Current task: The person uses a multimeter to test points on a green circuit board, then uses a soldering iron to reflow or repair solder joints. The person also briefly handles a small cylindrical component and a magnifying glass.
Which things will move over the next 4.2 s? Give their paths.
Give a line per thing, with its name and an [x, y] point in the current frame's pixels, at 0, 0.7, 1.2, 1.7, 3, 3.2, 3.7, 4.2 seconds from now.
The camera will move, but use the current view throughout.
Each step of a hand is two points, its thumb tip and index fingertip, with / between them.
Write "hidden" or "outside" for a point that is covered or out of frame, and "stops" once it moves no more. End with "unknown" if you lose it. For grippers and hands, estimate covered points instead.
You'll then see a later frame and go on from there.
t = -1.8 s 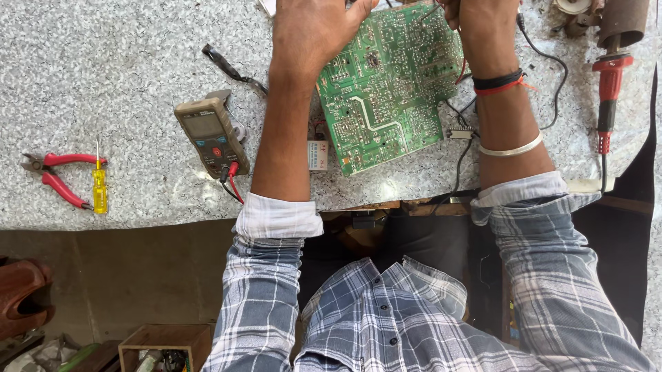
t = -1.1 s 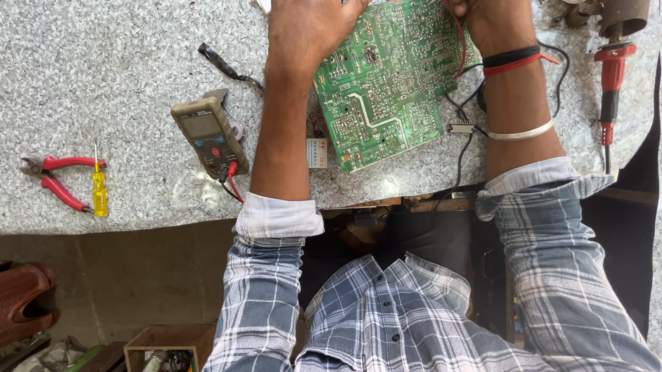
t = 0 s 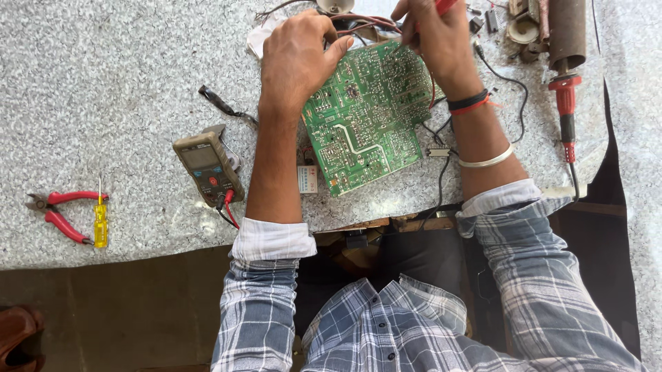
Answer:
red-handled screwdriver: [437, 10] [440, 6] outside [319, 6] outside outside hidden hidden
green circuit board with attached wires: [366, 116] [350, 135] [305, 135] [260, 147] [292, 100] [298, 89] [292, 96] [297, 98]
left hand: [351, 44]/[329, 44] [330, 50]/[305, 52] [273, 38]/[251, 39] [220, 44]/[198, 47] [264, 3]/[243, 7] [275, 1]/[256, 5] [270, 18]/[254, 19] [276, 24]/[260, 25]
right hand: outside/[401, 21] outside outside outside outside outside outside/[322, 4] outside/[325, 11]

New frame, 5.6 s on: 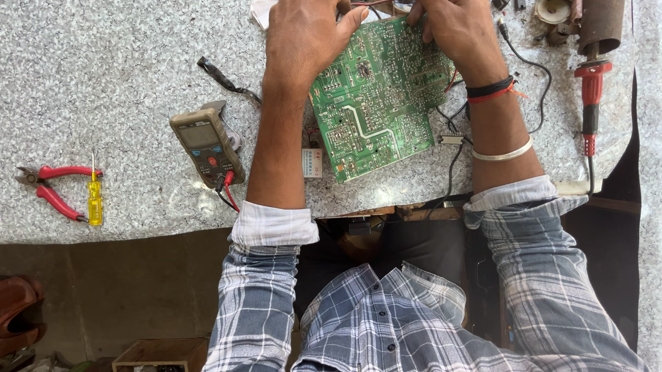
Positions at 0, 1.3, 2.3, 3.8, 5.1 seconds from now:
green circuit board with attached wires: [376, 97] [378, 95] [385, 93] [370, 128] [364, 116]
left hand: [367, 17]/[343, 16] [369, 14]/[343, 13] [378, 10]/[352, 10] [358, 19]/[324, 20] outside
right hand: outside/[414, 5] outside outside outside outside

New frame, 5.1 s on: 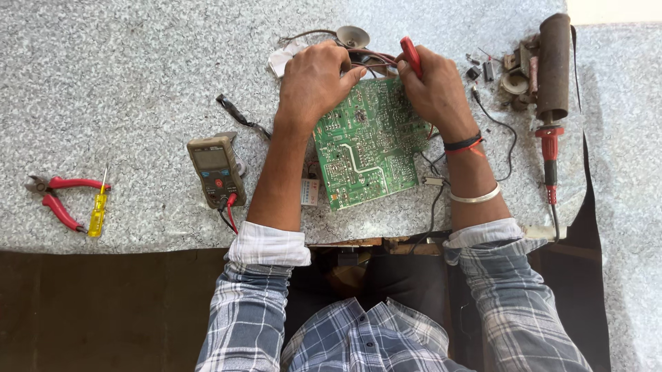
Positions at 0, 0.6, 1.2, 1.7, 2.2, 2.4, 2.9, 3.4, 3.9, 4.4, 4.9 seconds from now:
red-handled screwdriver: [416, 67] [416, 67] [408, 60] [418, 60] [416, 62] [423, 65] [423, 57] [425, 57] [423, 62] stops
left hand: [365, 74]/[344, 72] [362, 74]/[340, 73] [356, 65]/[335, 66] [366, 65]/[344, 65] [365, 67]/[344, 68] [372, 68]/[349, 69] [373, 60]/[350, 61] [376, 60]/[352, 61] [376, 65]/[353, 66] [374, 66]/[352, 67] [373, 70]/[351, 68]
right hand: [400, 61]/[406, 65] [399, 59]/[404, 66] [391, 54]/[401, 59] [401, 53]/[411, 60] [399, 57]/[408, 62] [407, 60]/[417, 66] [407, 51]/[419, 57] [408, 55]/[420, 56] [407, 62]/[419, 63] [406, 63]/[418, 64] [402, 64]/[415, 67]

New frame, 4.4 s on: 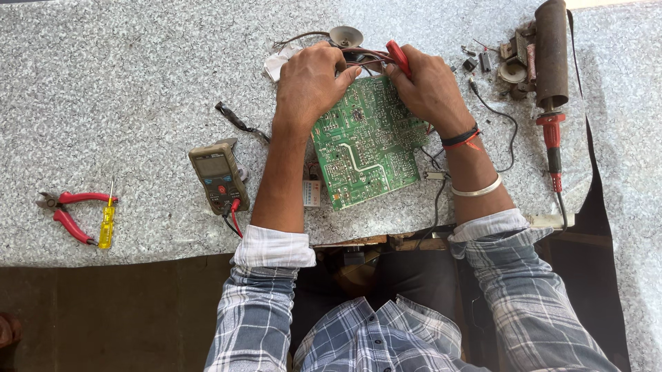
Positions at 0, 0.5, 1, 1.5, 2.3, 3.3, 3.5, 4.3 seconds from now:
red-handled screwdriver: [404, 67] [403, 69] [401, 74] [401, 75] [404, 67] [409, 63] [399, 52] [390, 50]
green circuit board with attached wires: [368, 139] [367, 142] [366, 144] [366, 145] [367, 139] [372, 142] [363, 131] [351, 135]
left hand: [359, 72]/[339, 74] [358, 75]/[338, 75] [357, 78]/[337, 78] [357, 80]/[337, 79] [359, 71]/[339, 71] [363, 70]/[341, 72] [353, 58]/[331, 60] [343, 66]/[321, 65]
right hand: [388, 67]/[400, 67] [385, 68]/[398, 70] [384, 73]/[396, 73] [384, 74]/[396, 74] [387, 65]/[398, 65] [393, 65]/[405, 63] [382, 55]/[395, 53] [371, 41]/[376, 43]

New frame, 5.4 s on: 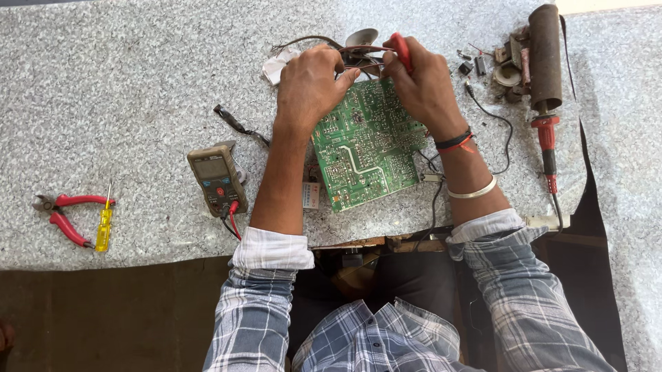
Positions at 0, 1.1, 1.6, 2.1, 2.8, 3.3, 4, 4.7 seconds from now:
red-handled screwdriver: [407, 62] [385, 67] [388, 66] [386, 66] [391, 66] [392, 65] [394, 67] [401, 60]
green circuit board with attached wires: [368, 143] [349, 137] [353, 138] [354, 139] [358, 138] [360, 138] [360, 140] [365, 134]
left hand: [358, 75]/[337, 75] [341, 78]/[322, 77] [343, 77]/[323, 76] [344, 76]/[324, 76] [349, 77]/[329, 77] [350, 76]/[330, 76] [353, 78]/[332, 79] [358, 72]/[337, 73]
right hand: [388, 54]/[387, 50] [378, 63]/[367, 71] [381, 61]/[368, 68] [380, 61]/[369, 70] [385, 60]/[373, 69] [386, 60]/[374, 68] [389, 63]/[377, 70] [395, 54]/[383, 62]

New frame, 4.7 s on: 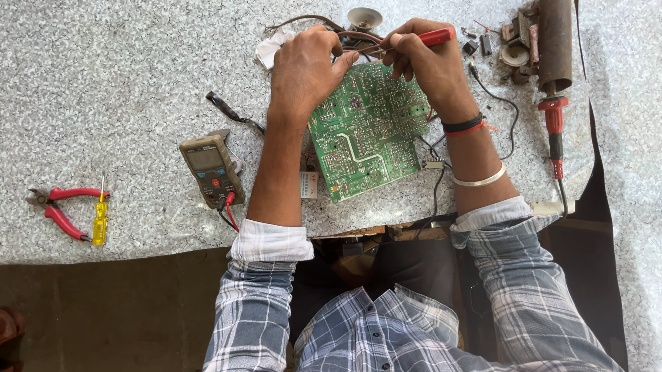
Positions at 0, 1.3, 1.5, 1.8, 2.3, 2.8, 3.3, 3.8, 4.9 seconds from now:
red-handled screwdriver: [407, 43] [390, 52] [390, 53] [391, 53] [391, 54] [378, 60] [369, 63] [366, 60] [374, 60]
green circuit board with attached wires: [366, 128] [355, 133] [355, 134] [355, 133] [356, 134] [346, 130] [341, 128] [340, 127] [347, 129]
left hand: [358, 58]/[334, 59] [346, 64]/[323, 65] [345, 65]/[324, 64] [345, 65]/[324, 64] [347, 65]/[326, 66] [335, 67]/[316, 69] [331, 67]/[312, 67] [330, 65]/[311, 65] [337, 64]/[316, 63]
right hand: [400, 37]/[385, 47] [383, 48]/[370, 57] [384, 47]/[370, 56] [382, 47]/[370, 56] [384, 48]/[372, 57] [371, 56]/[359, 66] [360, 58]/[351, 69] [358, 56]/[349, 68] [366, 56]/[356, 65]

